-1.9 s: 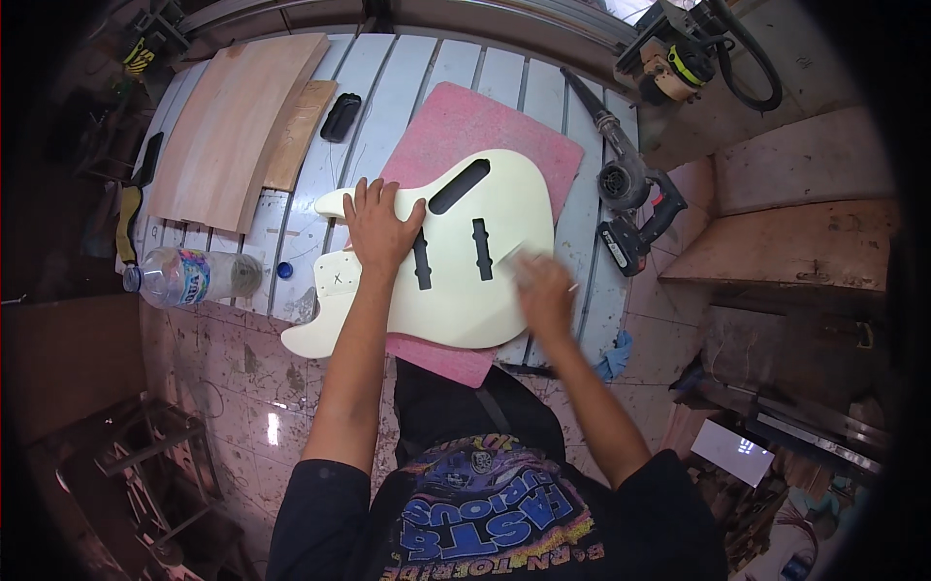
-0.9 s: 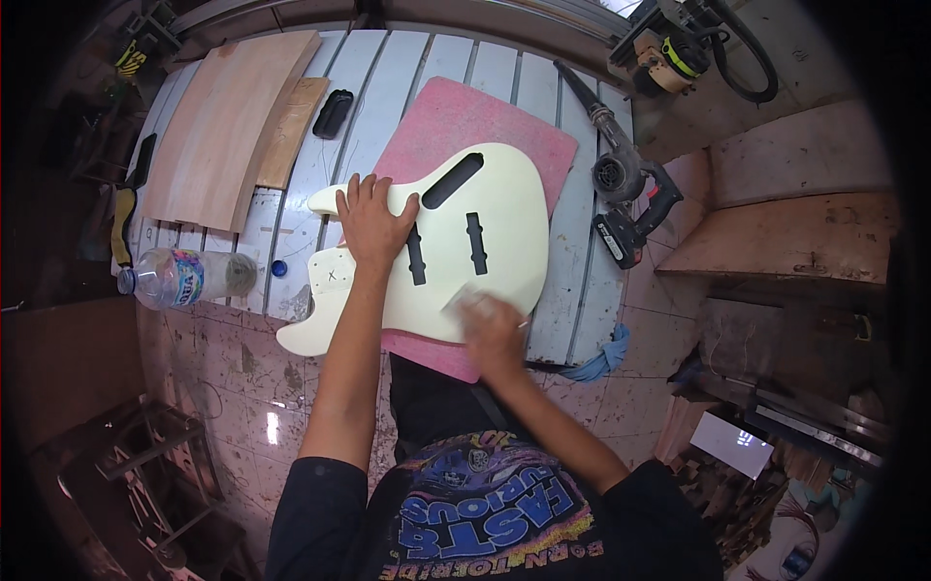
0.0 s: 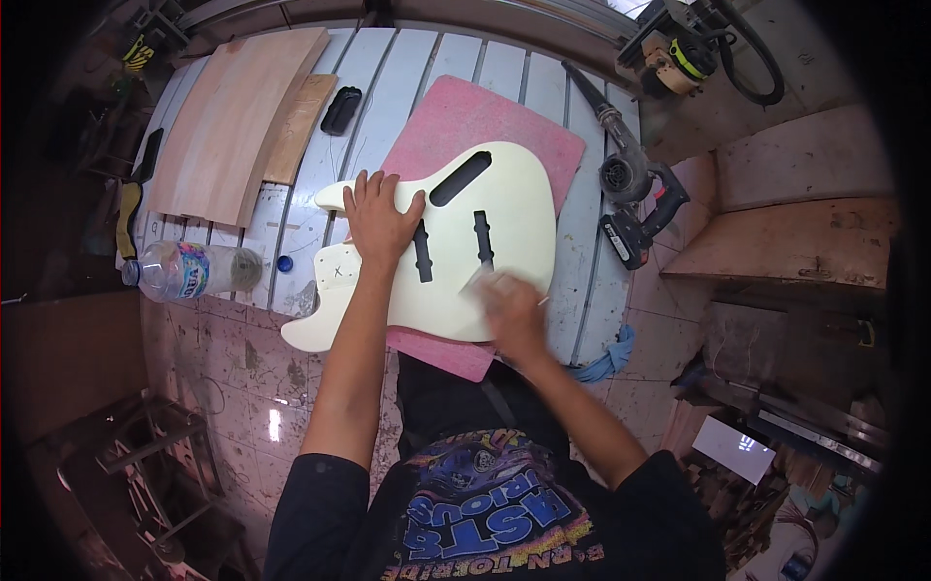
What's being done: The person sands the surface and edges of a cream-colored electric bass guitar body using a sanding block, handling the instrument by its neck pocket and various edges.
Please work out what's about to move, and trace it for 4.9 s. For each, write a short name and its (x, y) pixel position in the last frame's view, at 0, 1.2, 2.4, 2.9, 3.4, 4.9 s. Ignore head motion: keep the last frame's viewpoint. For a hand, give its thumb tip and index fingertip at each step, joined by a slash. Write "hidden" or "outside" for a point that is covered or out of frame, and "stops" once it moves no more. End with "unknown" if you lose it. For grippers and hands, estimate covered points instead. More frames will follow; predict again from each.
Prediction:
small grey sanding block: (482, 285) (478, 293) (501, 288) (557, 253) (512, 272) (605, 303)
left hand: (418, 197)/(393, 178) (419, 197)/(394, 178) (418, 196)/(393, 176) (421, 194)/(397, 175) (422, 196)/(396, 177) (525, 327)/(502, 270)
right hand: (489, 303)/(484, 283) (489, 310)/(480, 288) (503, 315)/(498, 292) (529, 293)/(530, 267) (513, 300)/(513, 276) (630, 294)/(605, 275)

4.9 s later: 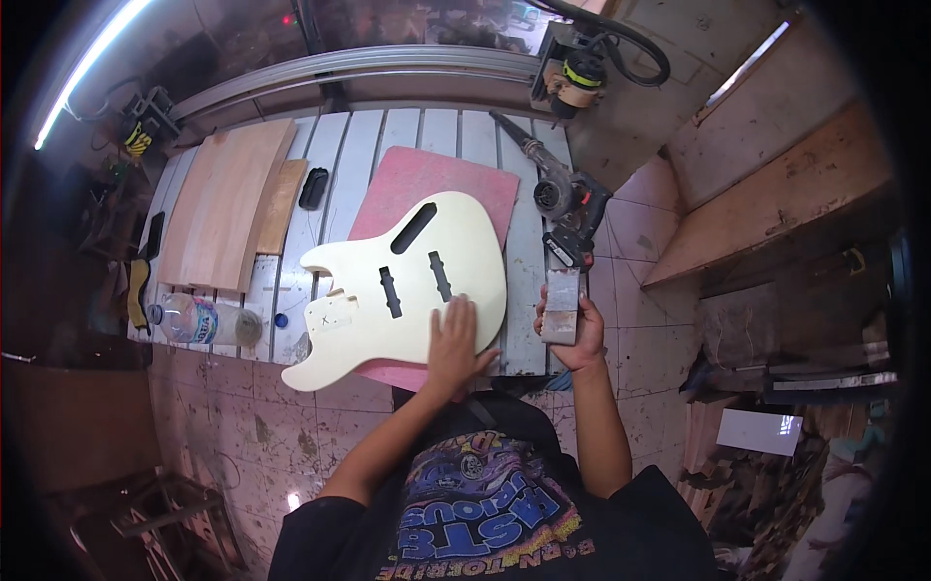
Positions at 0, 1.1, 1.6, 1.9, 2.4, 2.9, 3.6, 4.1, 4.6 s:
small grey sanding block: (561, 306) (538, 323) (530, 330) (522, 332) (516, 330) (526, 328) (413, 265) (404, 254) (411, 288)
left hand: (498, 347)/(467, 301) (465, 352)/(440, 306) (503, 360)/(483, 312) (412, 355)/(369, 326) (464, 351)/(422, 314) (308, 385)/(288, 376) (385, 282)/(358, 264) (376, 281)/(362, 260) (377, 277)/(362, 255)
right hand: (582, 293)/(556, 283) (560, 310)/(534, 299) (550, 317)/(526, 308) (535, 314)/(513, 309) (530, 311)/(509, 308) (543, 312)/(516, 306) (424, 287)/(412, 267) (413, 283)/(402, 259) (419, 305)/(409, 283)

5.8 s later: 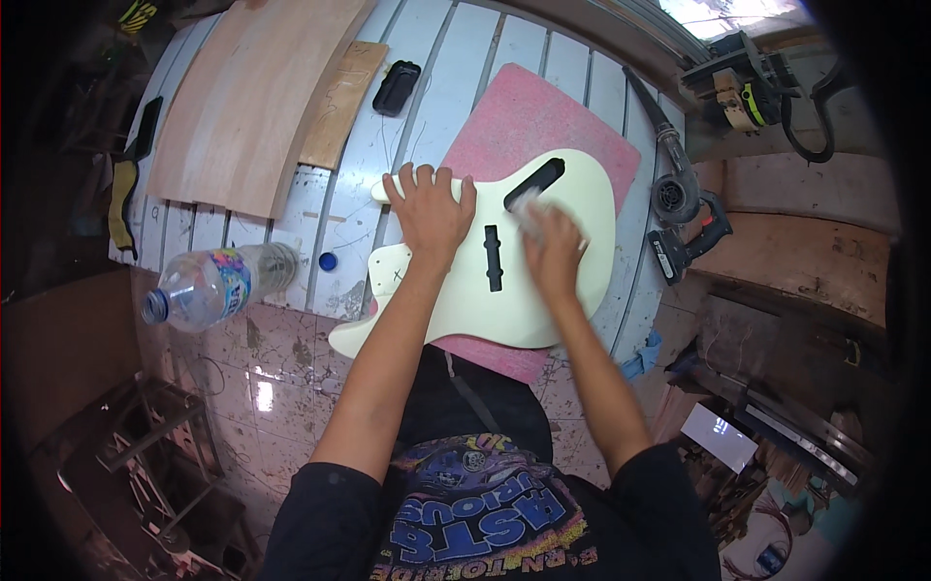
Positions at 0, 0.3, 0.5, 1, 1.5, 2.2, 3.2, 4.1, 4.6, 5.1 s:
small grey sanding block: (527, 208) (563, 175) (502, 238) (551, 187) (594, 164) (576, 176) (532, 202) (517, 207) (590, 163) (569, 186)
right hand: (518, 240)/(521, 208) (542, 204)/(547, 178) (509, 249)/(513, 217) (543, 212)/(553, 182) (573, 189)/(584, 164) (551, 201)/(559, 174) (540, 220)/(547, 191) (528, 225)/(531, 195) (559, 195)/(567, 169) (549, 206)/(559, 178)

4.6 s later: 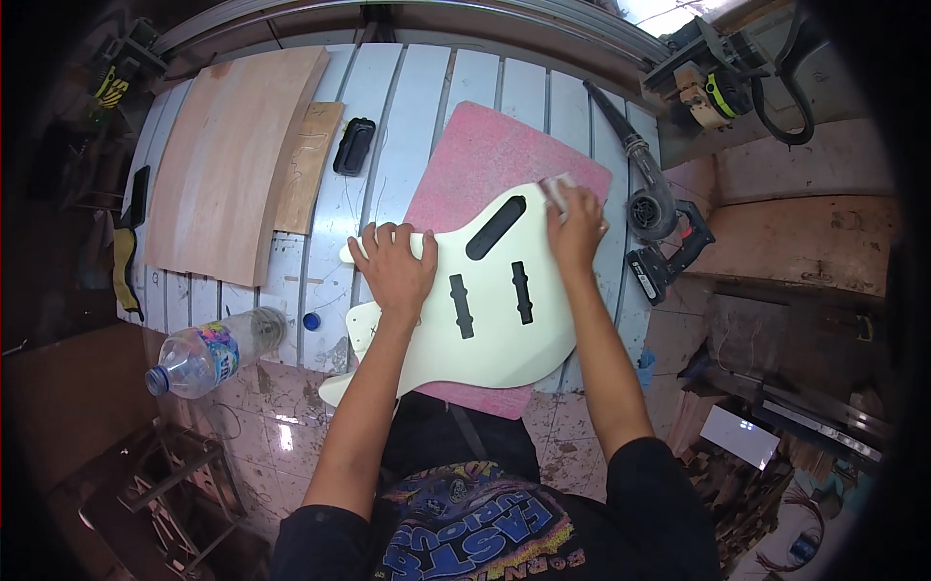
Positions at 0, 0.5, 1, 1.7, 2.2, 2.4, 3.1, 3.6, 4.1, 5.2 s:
small grey sanding block: (559, 193) (540, 220) (496, 256) (494, 264) (522, 235) (522, 239) (545, 190) (522, 188) (463, 236) (548, 179)
right hand: (531, 231)/(535, 203) (522, 243)/(528, 214) (504, 267)/(507, 239) (507, 272)/(511, 243) (527, 255)/(532, 228) (524, 258)/(532, 231) (524, 208)/(534, 181) (506, 214)/(510, 189) (471, 251)/(469, 223) (533, 198)/(544, 178)

